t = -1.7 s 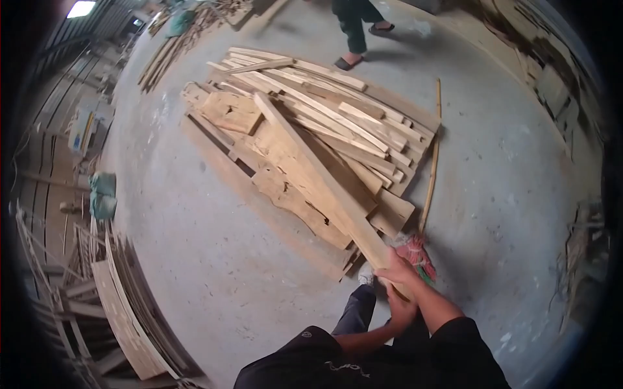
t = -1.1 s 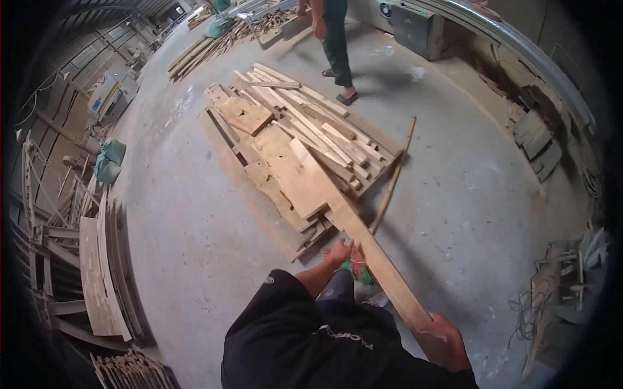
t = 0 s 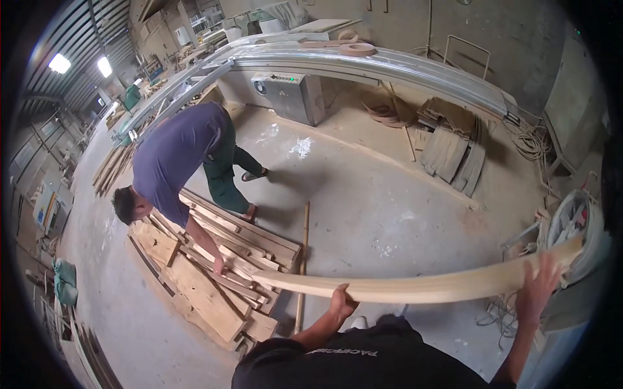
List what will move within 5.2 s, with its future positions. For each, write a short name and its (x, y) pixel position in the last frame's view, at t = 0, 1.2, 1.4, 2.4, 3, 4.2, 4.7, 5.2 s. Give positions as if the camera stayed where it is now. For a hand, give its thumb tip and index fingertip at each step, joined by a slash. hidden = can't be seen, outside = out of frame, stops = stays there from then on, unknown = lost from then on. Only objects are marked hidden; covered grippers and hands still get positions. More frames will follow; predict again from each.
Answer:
long light wooden plank: (409, 290) (396, 43) (374, 50) (385, 50) (382, 43) (230, 84) (225, 72) (238, 67)
left hand: (348, 283)/(358, 281) (417, 98)/(414, 94) (393, 77)/(393, 80) (387, 54)/(389, 58) (372, 55)/(374, 57) (246, 77)/(247, 79) (233, 68)/(235, 70) (237, 66)/(240, 70)
right hand: (532, 279)/(533, 260) (406, 55)/(399, 53) (384, 55)/(384, 50) (412, 99)/(413, 109) (402, 112)/(405, 119) (289, 91)/(294, 93) (267, 81)/(271, 84) (255, 82)/(258, 85)

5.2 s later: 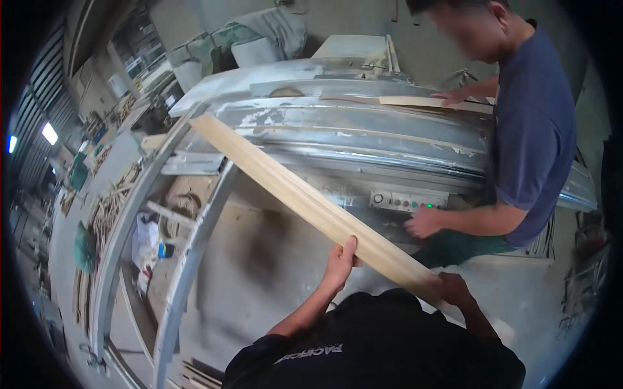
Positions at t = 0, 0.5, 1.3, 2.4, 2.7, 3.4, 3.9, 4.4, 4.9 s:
long light wooden plank: (326, 216) (361, 213) (380, 220) (369, 220) (368, 220) (367, 220) (369, 221) (367, 217) (364, 205)
left hand: (351, 236)/(357, 240) (374, 234)/(378, 245) (389, 234)/(394, 247) (384, 245)/(390, 257) (383, 247)/(390, 258) (384, 247)/(389, 259) (386, 246)/(391, 258) (385, 246)/(391, 257) (377, 224)/(384, 236)
right hand: (433, 282)/(438, 283) (430, 313)/(432, 317) (443, 315)/(442, 316) (436, 319)/(439, 323) (434, 319)/(437, 324) (434, 321)/(434, 325) (436, 319)/(438, 323) (435, 320)/(438, 323) (436, 302)/(439, 303)

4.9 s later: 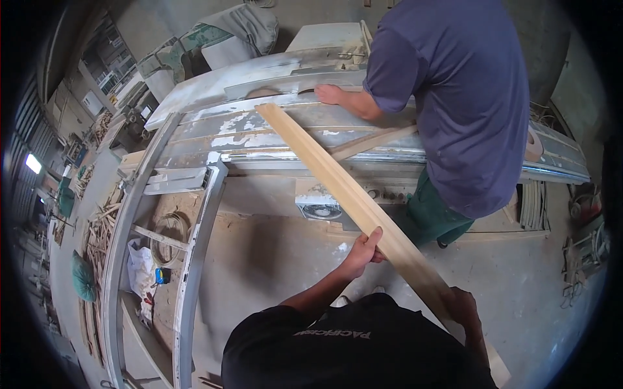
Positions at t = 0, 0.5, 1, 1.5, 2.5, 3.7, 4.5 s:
long light wooden plank: (362, 209) (361, 216) (359, 217) (363, 218) (391, 249) (302, 203) (345, 90)
left hand: (379, 228)/(386, 238) (377, 232)/(385, 242) (376, 233)/(383, 243) (380, 235)/(389, 245) (388, 250)/(399, 258) (372, 252)/(378, 246) (356, 116)/(357, 111)
right hand: (444, 297)/(447, 296) (445, 297)/(445, 292) (443, 298)/(443, 293) (445, 300)/(447, 295) (459, 311)/(463, 311) (420, 293)/(414, 279) (449, 234)/(451, 213)

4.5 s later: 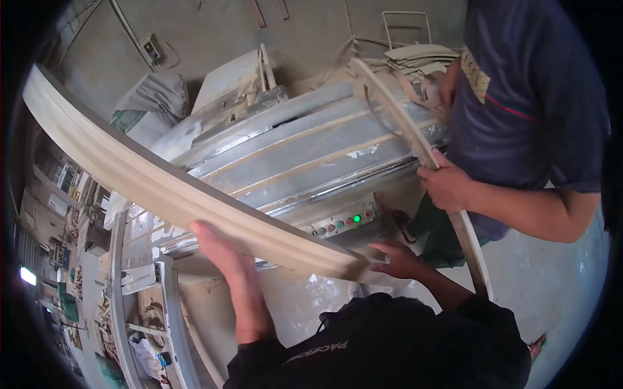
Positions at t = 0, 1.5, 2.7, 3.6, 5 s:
long light wooden plank: (180, 199) (311, 206) (289, 146) (339, 141) (342, 106)
left hand: (194, 224)/(206, 207) (146, 215)/(125, 219) (234, 252)/(210, 250) (284, 170)/(284, 163) (310, 119)/(293, 131)
right hand: (372, 270)/(370, 244) (360, 177)/(354, 146) (426, 114)/(432, 115) (429, 116)/(414, 92) (423, 91)/(408, 74)

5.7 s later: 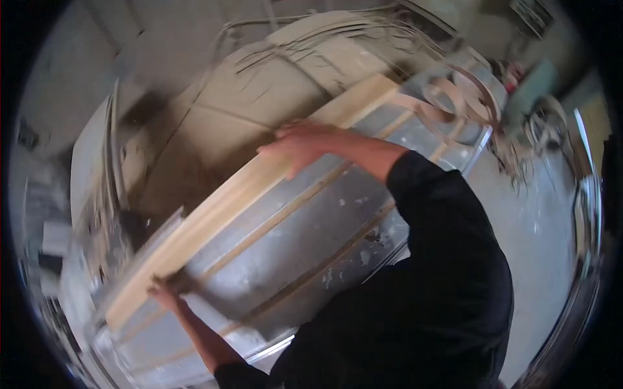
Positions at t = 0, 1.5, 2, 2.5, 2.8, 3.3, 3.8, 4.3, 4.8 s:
long light wooden plank: (238, 193) (209, 228) (226, 253) (310, 246) (308, 243) (308, 243) (305, 225) (296, 213) (216, 241)
roll of tan edge banding with loose end: (467, 97) (467, 97) (467, 97) (481, 109) (487, 113) (488, 110) (506, 122) (486, 109) hidden
left hand: (167, 264)/(157, 266) (172, 253)/(169, 261) (178, 275)/(175, 278) (165, 287)/(167, 287) (165, 284)/(166, 285) (172, 286)/(166, 286) (256, 261)/(243, 236) (281, 238)/(278, 210) (171, 261)/(169, 267)
right hand: (302, 172)/(273, 147) (331, 178)/(300, 152) (347, 216)/(320, 192) (411, 106)/(414, 101) (431, 94)/(427, 81) (402, 94)/(399, 88) (460, 85)/(458, 83) (443, 108)/(445, 102) (355, 176)/(336, 146)

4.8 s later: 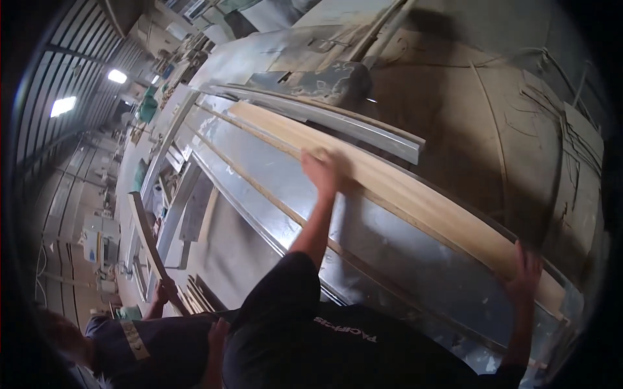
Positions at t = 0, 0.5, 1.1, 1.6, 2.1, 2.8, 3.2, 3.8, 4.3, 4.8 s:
long light wooden plank: (385, 183) (376, 155) (370, 151) (359, 145) (353, 143) (347, 141) (348, 141) (344, 139) stops
left hand: (333, 149)/(325, 150) (330, 134)/(322, 140) (320, 130)/(311, 134) (310, 125)/(301, 130) (303, 123)/(296, 127) (295, 120)/(289, 125) (304, 122)/(296, 128) (313, 124)/(302, 130) (308, 121)/(299, 127) (303, 120)/(295, 126)
right hand: (501, 276)/(522, 244) (515, 259)/(530, 219) (506, 252)/(520, 211) (498, 243)/(508, 201) (488, 240)/(498, 197) (475, 229)/(483, 186) (469, 225)/(479, 184) (458, 217)/(469, 176) (446, 211)/(461, 170) (441, 207)/(449, 166)

